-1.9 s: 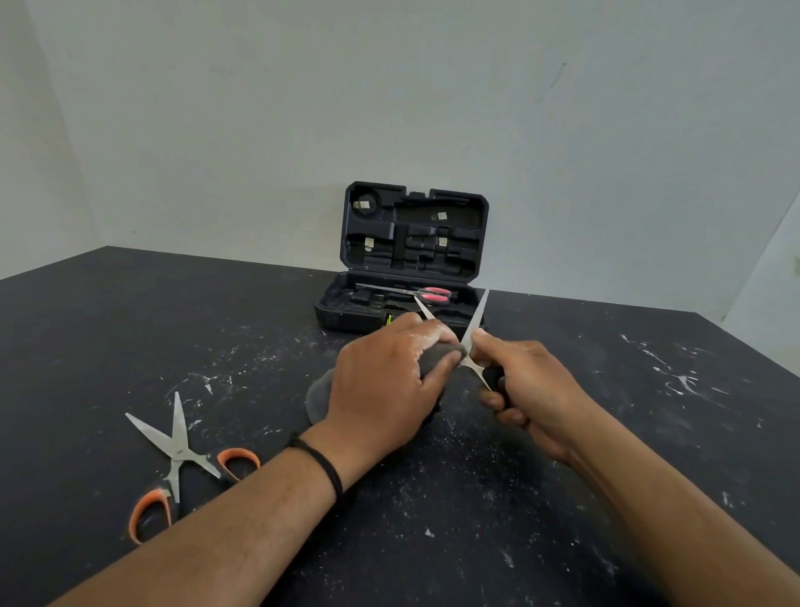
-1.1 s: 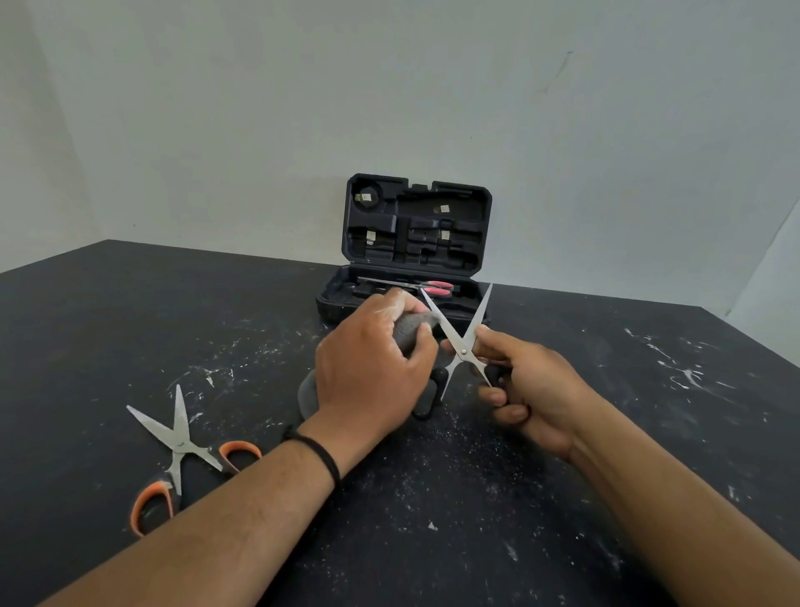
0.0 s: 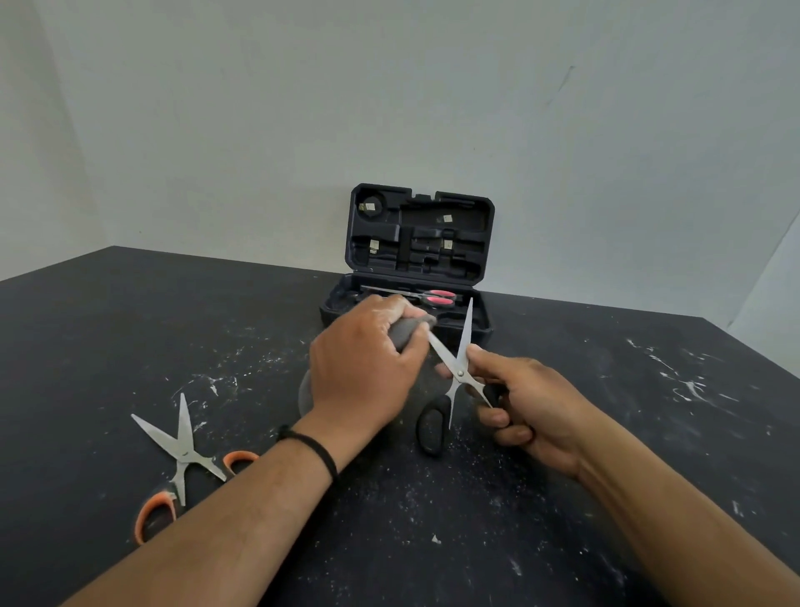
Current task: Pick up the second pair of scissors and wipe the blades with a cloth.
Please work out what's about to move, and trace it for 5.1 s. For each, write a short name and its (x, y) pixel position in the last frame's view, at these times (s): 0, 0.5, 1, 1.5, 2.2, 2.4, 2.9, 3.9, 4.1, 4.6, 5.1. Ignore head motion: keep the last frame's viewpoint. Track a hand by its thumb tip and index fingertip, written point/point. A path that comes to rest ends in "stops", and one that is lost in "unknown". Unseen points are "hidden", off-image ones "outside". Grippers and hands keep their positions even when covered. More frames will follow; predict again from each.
black-handled scissors: (460, 373) (462, 373) (467, 362) (467, 364) (478, 354) (490, 354) (493, 350) (487, 349) (480, 342) (425, 323) (418, 310)
gray and purple cloth: (405, 332) (416, 340) (440, 362) (443, 362) (439, 368) (445, 390) (446, 387) (408, 357) (431, 364) (409, 409) (398, 406)
left hand: (422, 319)/(425, 320) (431, 327)/(435, 330) (462, 348)/(459, 345) (463, 350)/(459, 350) (465, 361)/(461, 355) (470, 389)/(466, 382) (468, 382)/(463, 374) (418, 344)/(413, 346) (450, 347)/(435, 352) (440, 317)/(456, 338) (426, 319)/(446, 328)
right hand: (469, 350)/(439, 377) (467, 350)/(441, 375) (470, 341)/(449, 360) (469, 341)/(451, 364) (476, 337)/(461, 356) (489, 341)/(469, 352) (495, 338)/(475, 347) (488, 339)/(470, 352) (488, 324)/(462, 337) (478, 344)/(451, 306) (438, 384)/(441, 343)

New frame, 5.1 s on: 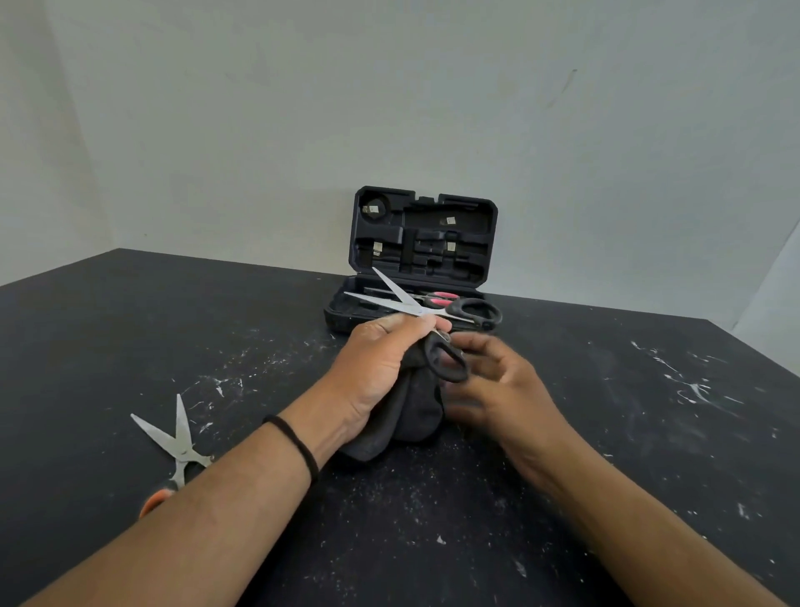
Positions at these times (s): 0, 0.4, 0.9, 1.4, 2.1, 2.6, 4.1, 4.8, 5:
black-handled scissors: (422, 312) (404, 295) (420, 334) (393, 325) (404, 325) (419, 333) (401, 333) (394, 328) (405, 329)
gray and purple cloth: (402, 407) (415, 397) (457, 400) (500, 423) (452, 409) (477, 374) (440, 402) (440, 428) (474, 387)
left hand: (430, 321)/(450, 329) (412, 302)/(437, 308) (432, 349)/(445, 365) (403, 338)/(423, 337) (409, 334)/(431, 341) (422, 342)/(443, 354) (391, 332)/(417, 351) (383, 332)/(412, 337) (391, 335)/(429, 343)
right hand: (442, 386)/(445, 344) (447, 388)/(456, 401) (446, 361)/(447, 330) (487, 368)/(475, 376) (455, 373)/(452, 377) (488, 346)/(480, 335) (442, 383)/(430, 387) (451, 395)/(461, 409) (507, 348)/(517, 369)

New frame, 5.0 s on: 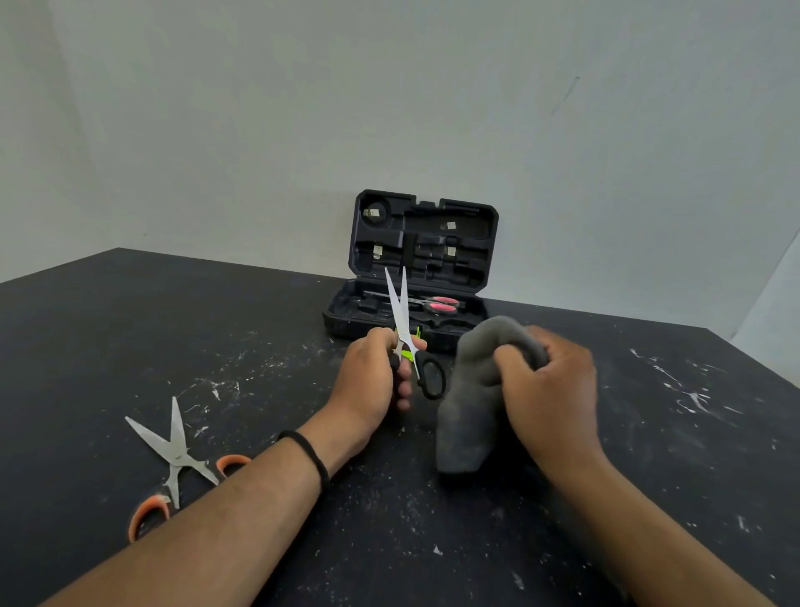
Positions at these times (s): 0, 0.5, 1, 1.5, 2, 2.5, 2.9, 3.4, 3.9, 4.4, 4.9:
black-handled scissors: (404, 334) (418, 327) (440, 326) (435, 362) (443, 376) (443, 369) (448, 376) (472, 334) (459, 356) (462, 354) (434, 335)
gray and purple cloth: (472, 394) (431, 370) (440, 368) (494, 359) (495, 348) (518, 365) (485, 365) (470, 417) (493, 440) (491, 434) (460, 388)
left hand: (390, 340)/(428, 349) (388, 337)/(415, 371) (404, 339)/(415, 390) (406, 333)/(453, 382) (423, 344)/(456, 401) (416, 336)/(453, 399) (428, 345)/(460, 409) (455, 368)/(469, 348) (397, 321)/(437, 362) (417, 340)/(462, 369) (408, 334)/(446, 351)
right hand: (507, 355)/(517, 376) (432, 380)/(419, 341) (438, 380)/(422, 349) (502, 326)/(498, 291) (497, 346)/(486, 314) (533, 337)/(524, 316) (498, 328)/(489, 303) (459, 332)/(483, 390) (466, 351)/(459, 379) (468, 347)/(457, 370) (464, 358)/(459, 342)

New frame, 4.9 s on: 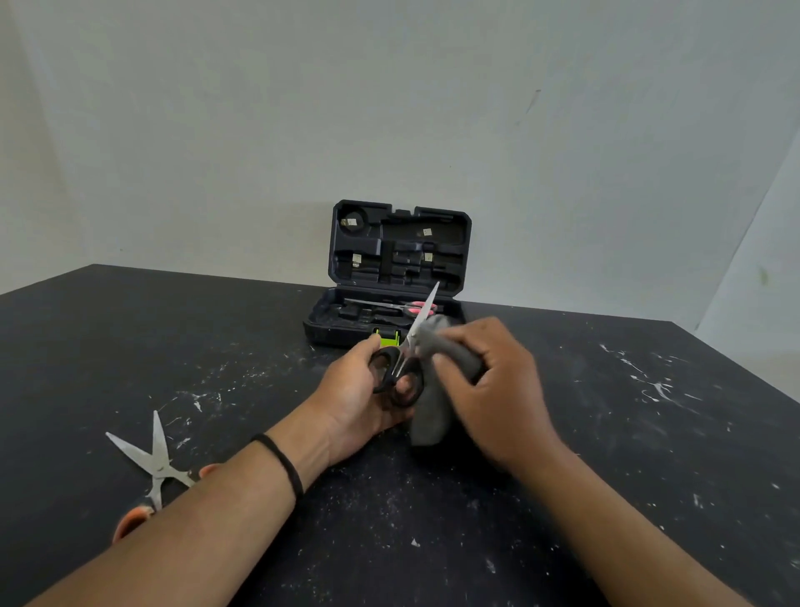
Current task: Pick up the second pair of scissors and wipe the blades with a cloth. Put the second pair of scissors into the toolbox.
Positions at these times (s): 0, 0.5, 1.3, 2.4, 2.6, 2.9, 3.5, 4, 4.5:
black-handled scissors: (410, 339) (392, 332) (439, 366) (432, 348) (430, 338) (384, 333) (397, 327) (438, 317) (382, 311)
gray and purple cloth: (435, 388) (425, 388) (481, 367) (424, 387) (411, 395) (451, 402) (434, 402) (462, 418) (483, 424)
left hand: (385, 339)/(422, 353) (348, 322)/(397, 342) (397, 357)/(405, 403) (378, 324)/(407, 381) (365, 324)/(403, 366) (341, 324)/(380, 346) (386, 332)/(408, 338) (353, 315)/(359, 293) (369, 360)/(355, 316)
right hand: (437, 359)/(432, 344) (437, 362)/(427, 368) (492, 329)/(489, 312) (426, 349)/(420, 341) (401, 377)/(394, 377) (455, 357)/(452, 361) (405, 364)/(426, 357) (436, 345)/(452, 369) (390, 311)/(400, 302)

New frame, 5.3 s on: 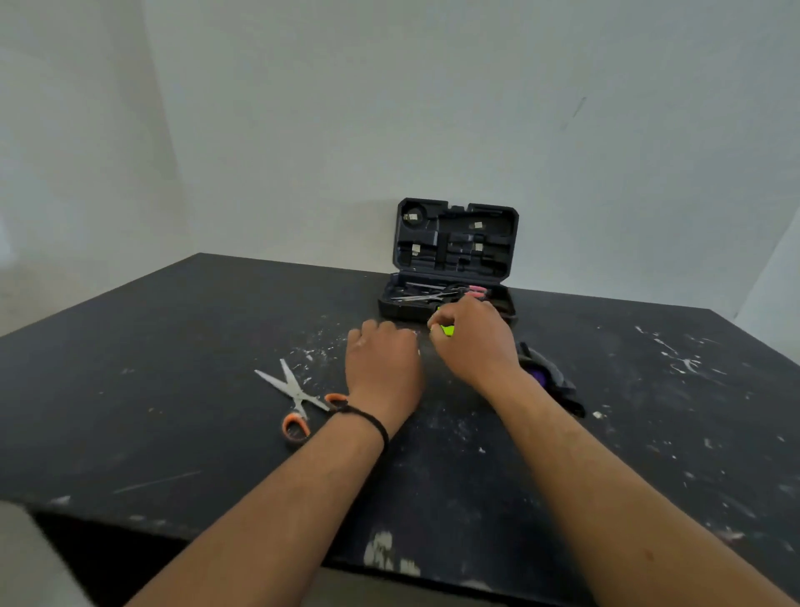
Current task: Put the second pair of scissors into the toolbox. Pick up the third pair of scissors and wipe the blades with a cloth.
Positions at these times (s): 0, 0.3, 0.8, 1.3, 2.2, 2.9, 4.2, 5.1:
gray and purple cloth: (548, 379) (548, 379) (548, 379) (548, 379) (508, 336) (493, 339) (495, 346) (488, 359)
orange-handled scissors: (299, 395) (299, 395) (370, 349) (439, 321) (459, 339) (462, 344) (460, 347) (457, 340)
left hand: (409, 349)/(405, 352) (307, 398)/(270, 404) (370, 341)/(363, 331) (449, 321)/(461, 323) (469, 340)/(475, 344) (467, 345)/(469, 360) (464, 345)/(471, 357) (450, 335)/(459, 349)
right hand: (440, 325)/(428, 330) (335, 401)/(356, 385) (395, 368)/(406, 358) (498, 335)/(537, 327) (506, 313)/(506, 300) (483, 324)/(484, 319) (492, 324)/(485, 314) (479, 327)/(473, 311)

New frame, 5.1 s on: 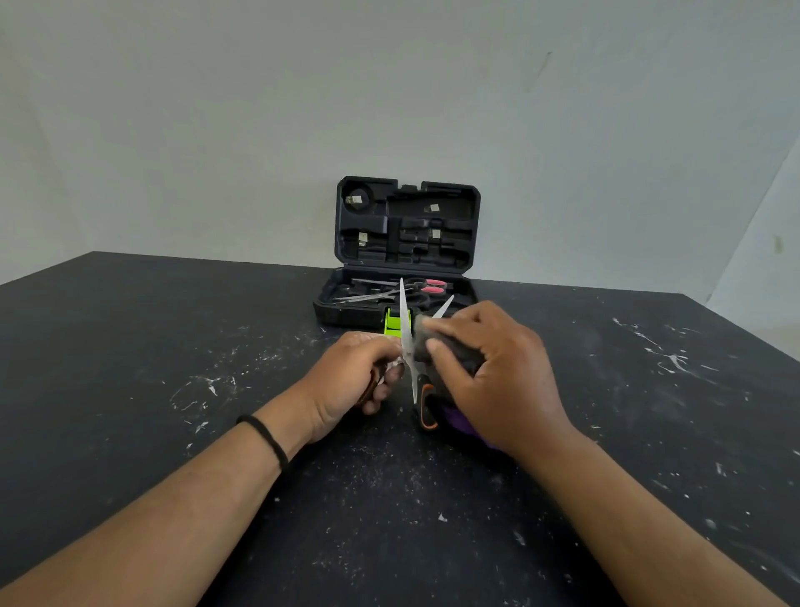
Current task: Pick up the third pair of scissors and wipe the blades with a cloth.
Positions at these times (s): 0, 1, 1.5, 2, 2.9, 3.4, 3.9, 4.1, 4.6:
gray and purple cloth: (448, 382) (426, 388) (440, 404) (442, 399) (477, 429) (498, 377) (463, 365) (455, 367) (449, 386)
orange-handled scissors: (409, 354) (409, 339) (402, 338) (402, 338) (421, 338) (410, 336) (425, 349) (421, 352) (418, 355)
left hand: (399, 348)/(410, 367) (389, 359)/(416, 365) (387, 350)/(422, 336) (404, 355)/(422, 335) (421, 346)/(424, 360) (415, 335)/(422, 341) (431, 351)/(438, 364) (430, 354)/(421, 377) (423, 357)/(427, 375)
right hand: (434, 339)/(425, 318) (416, 360)/(403, 347) (385, 392)/(432, 383) (388, 387)/(434, 378) (449, 374)/(435, 390) (485, 322)/(480, 305) (458, 327)/(452, 309) (450, 323)/(441, 307) (438, 354)/(422, 339)

